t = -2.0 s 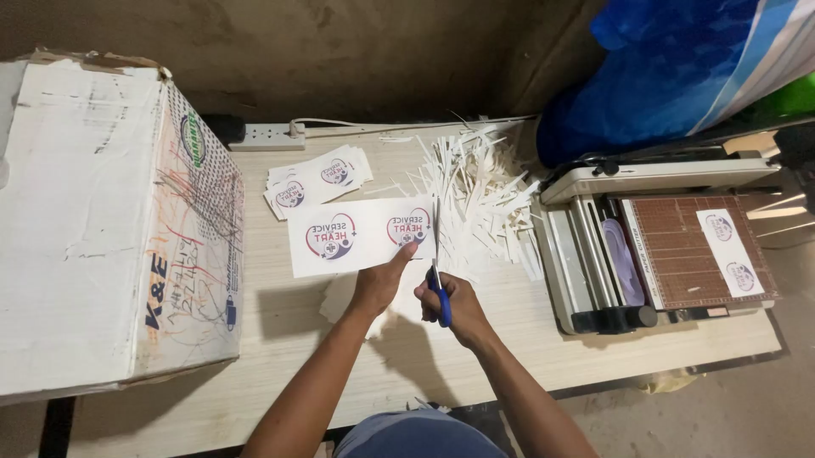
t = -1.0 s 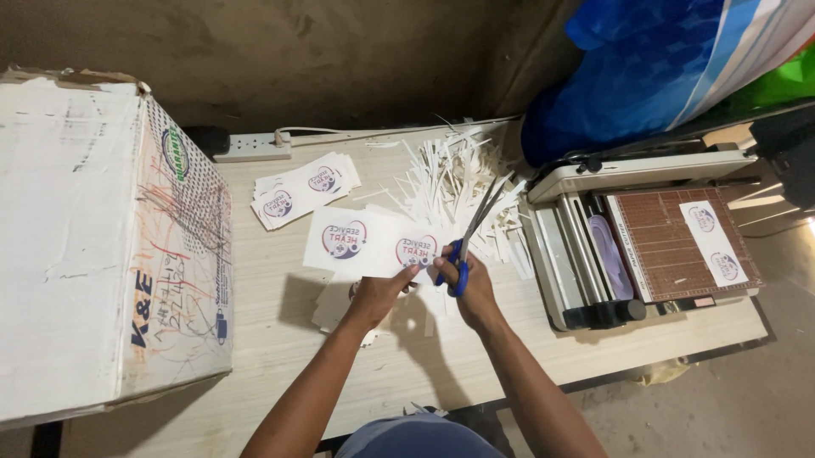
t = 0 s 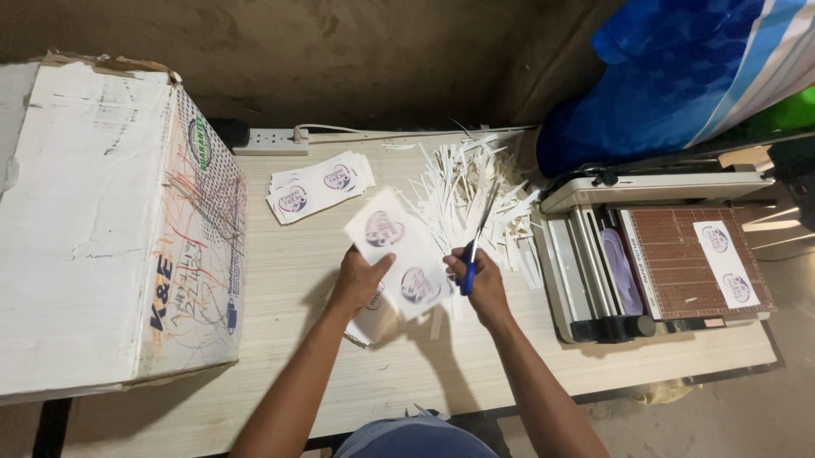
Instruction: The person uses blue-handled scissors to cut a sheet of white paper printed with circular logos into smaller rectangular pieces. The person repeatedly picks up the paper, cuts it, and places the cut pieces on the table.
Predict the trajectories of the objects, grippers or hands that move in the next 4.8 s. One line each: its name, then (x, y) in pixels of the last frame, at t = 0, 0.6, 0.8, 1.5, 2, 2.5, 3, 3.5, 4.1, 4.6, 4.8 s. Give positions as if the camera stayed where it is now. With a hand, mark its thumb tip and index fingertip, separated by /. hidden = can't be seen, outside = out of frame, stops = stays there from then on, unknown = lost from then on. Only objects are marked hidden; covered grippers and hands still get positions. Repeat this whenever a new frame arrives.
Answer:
blue-handled scissors: (475, 248) (483, 227) (489, 241) (420, 283) (428, 280) (460, 267) (480, 263) (464, 249) (416, 287) stops
white paper strip with two logos: (399, 254) (405, 271) (398, 238) (351, 220) (365, 217) (408, 214) (415, 214) (424, 217) (379, 181) (387, 184) (388, 183)
left hand: (393, 257)/(389, 247) (387, 241)/(402, 235) (410, 268)/(411, 259) (401, 228)/(398, 218) (415, 226)/(414, 216) (452, 236)/(448, 223) (451, 245)/(453, 237) (426, 259)/(422, 246) (391, 226)/(386, 213) (396, 228)/(391, 213) (398, 227)/(392, 215)
right hand: (449, 259)/(453, 255) (456, 242)/(461, 244) (457, 248)/(461, 249) (399, 306)/(404, 305) (409, 294)/(416, 306) (440, 278)/(443, 289) (460, 269)/(458, 278) (438, 261)/(443, 264) (398, 310)/(403, 313) (402, 304)/(408, 312) (402, 302)/(410, 313)

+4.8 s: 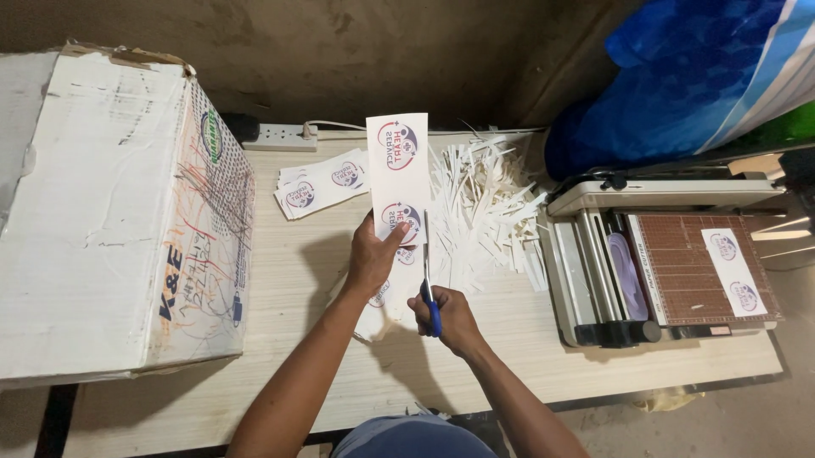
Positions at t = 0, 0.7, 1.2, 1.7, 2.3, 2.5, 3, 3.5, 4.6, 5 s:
blue-handled scissors: (428, 284) (438, 270) (440, 270) (450, 260) (457, 258) (466, 248) (476, 250) (527, 208) (473, 231) (430, 278)
white paper strip with two logos: (400, 181) (411, 194) (414, 195) (425, 208) (431, 208) (440, 217) (454, 221) (452, 256) (427, 210) (396, 165)
left hand: (408, 224)/(402, 212) (418, 238)/(417, 228) (420, 241)/(418, 229) (428, 253)/(428, 238) (435, 257)/(432, 242) (436, 266)/(436, 245) (452, 266)/(446, 254) (431, 289)/(428, 268) (429, 254)/(423, 243) (403, 213)/(397, 199)
right hand: (409, 299)/(417, 310) (416, 285)/(423, 292) (418, 283)/(427, 293) (426, 269)/(430, 279) (433, 268)/(434, 275) (444, 249)/(440, 255) (453, 250)/(451, 258) (491, 222)/(498, 214) (448, 244)/(451, 245) (410, 300)/(413, 298)

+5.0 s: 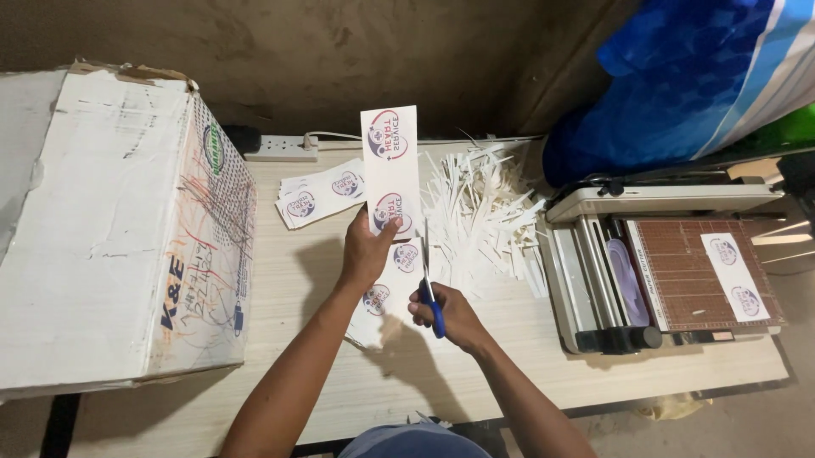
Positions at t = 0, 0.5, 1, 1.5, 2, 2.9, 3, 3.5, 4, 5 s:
blue-handled scissors: (428, 284) (430, 280) (433, 278) (440, 269) (440, 270) (453, 263) (459, 260) (465, 261) (475, 265) (475, 253)
white paper strip with two logos: (391, 172) (398, 171) (401, 170) (420, 190) (418, 191) (433, 208) (438, 214) (443, 225) (456, 234) (396, 275)
left hand: (399, 219)/(393, 205) (407, 220)/(403, 207) (410, 217)/(405, 206) (421, 236)/(416, 221) (422, 237)/(418, 225) (431, 255)/(429, 239) (434, 258)/(431, 244) (439, 269)/(437, 259) (452, 277)/(447, 271) (355, 270)/(357, 270)
right hand: (408, 306)/(411, 303) (408, 295)/(414, 300) (412, 292)/(421, 303) (418, 283)/(425, 290) (418, 282)/(426, 293) (429, 267)/(431, 275) (434, 260)/(433, 265) (441, 262)/(442, 269) (452, 265)/(450, 271) (458, 266)/(458, 268)

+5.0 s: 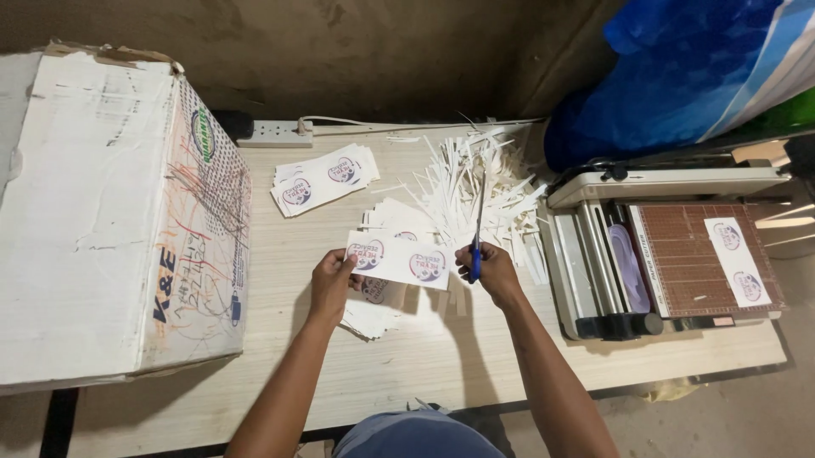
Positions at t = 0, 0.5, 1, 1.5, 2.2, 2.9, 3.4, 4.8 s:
blue-handled scissors: (478, 239) (462, 269) (461, 266) stops
white paper strip with two logos: (399, 261) (313, 194) (318, 173) (326, 167) stops
thin white paper scrap: (372, 226) (372, 226) (372, 226) (375, 224) (407, 197) hidden hidden hidden
left hand: (356, 256)/(358, 257) (297, 218)/(300, 216) (298, 202)/(275, 205) (364, 234)/(362, 219) (401, 199)/(398, 192) (402, 221)/(399, 213) (399, 264)/(401, 248) (402, 234)/(413, 227)
right hand: (460, 252)/(460, 254) (460, 288)/(470, 287) (458, 283)/(469, 286) stops

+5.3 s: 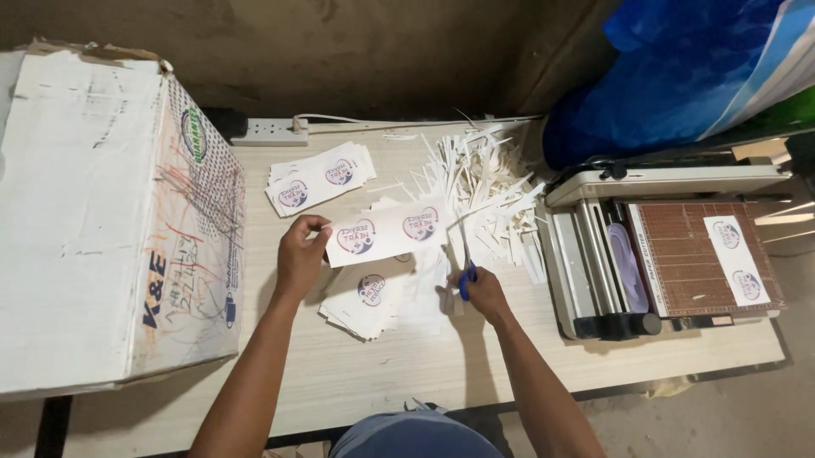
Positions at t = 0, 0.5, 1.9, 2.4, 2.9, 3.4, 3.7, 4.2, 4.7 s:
blue-handled scissors: (467, 262) (467, 243) (421, 269) (425, 267) (442, 261) (478, 250) (471, 244) (433, 271) (426, 269)
white paper strip with two logos: (387, 232) (389, 252) (343, 207) (350, 204) (374, 217) (402, 213) (423, 206) (379, 161) (388, 158)
left hand: (331, 230)/(330, 225) (324, 240)/(333, 237) (396, 213)/(393, 202) (403, 213)/(402, 204) (424, 233)/(423, 220) (429, 255)/(431, 239) (425, 251)/(423, 243) (390, 213)/(384, 201) (399, 211)/(392, 195)
right hand: (456, 276)/(456, 277) (445, 257)/(449, 254) (402, 286)/(406, 291) (404, 283)/(413, 291) (420, 272)/(426, 282) (456, 257)/(452, 260) (446, 257)/(450, 258) (412, 293)/(417, 295) (406, 288)/(411, 293)

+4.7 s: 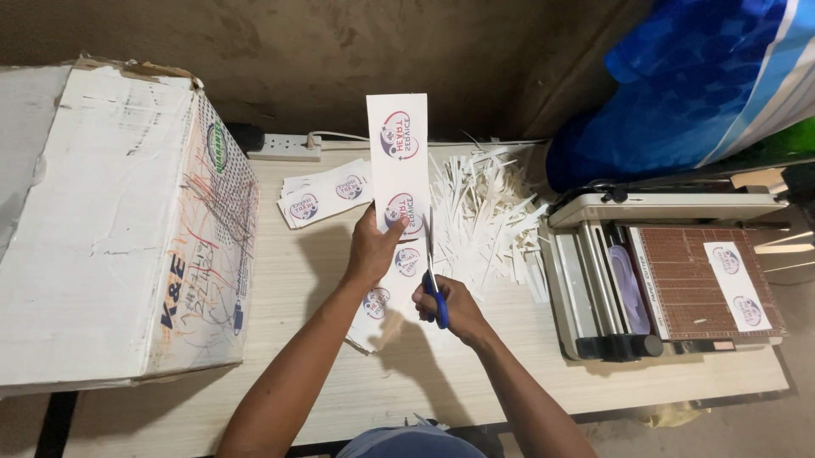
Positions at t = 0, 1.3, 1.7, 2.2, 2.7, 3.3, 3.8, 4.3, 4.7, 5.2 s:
blue-handled scissors: (433, 276) (440, 266) (440, 265) (447, 260) (449, 260) (456, 253) (458, 252) (464, 246) (472, 244) (513, 232)
white paper strip with two logos: (400, 168) (417, 184) (416, 183) (422, 196) (424, 199) (430, 209) (432, 213) (437, 226) (440, 234) (428, 256)
left hand: (408, 219)/(401, 204) (418, 232)/(415, 221) (418, 233)/(416, 222) (423, 245)/(421, 233) (425, 245)/(423, 231) (430, 258)/(427, 251) (431, 263)/(429, 253) (437, 272)/(435, 260) (436, 278)/(434, 264) (386, 261)/(390, 252)
right hand: (412, 294)/(418, 299) (419, 279)/(424, 286) (419, 278)/(428, 291) (423, 268)/(426, 279) (424, 265)/(430, 278) (433, 256)/(430, 264) (434, 255)/(432, 261) (441, 251)/(442, 254) (451, 250)/(452, 259) (485, 250)/(489, 248)

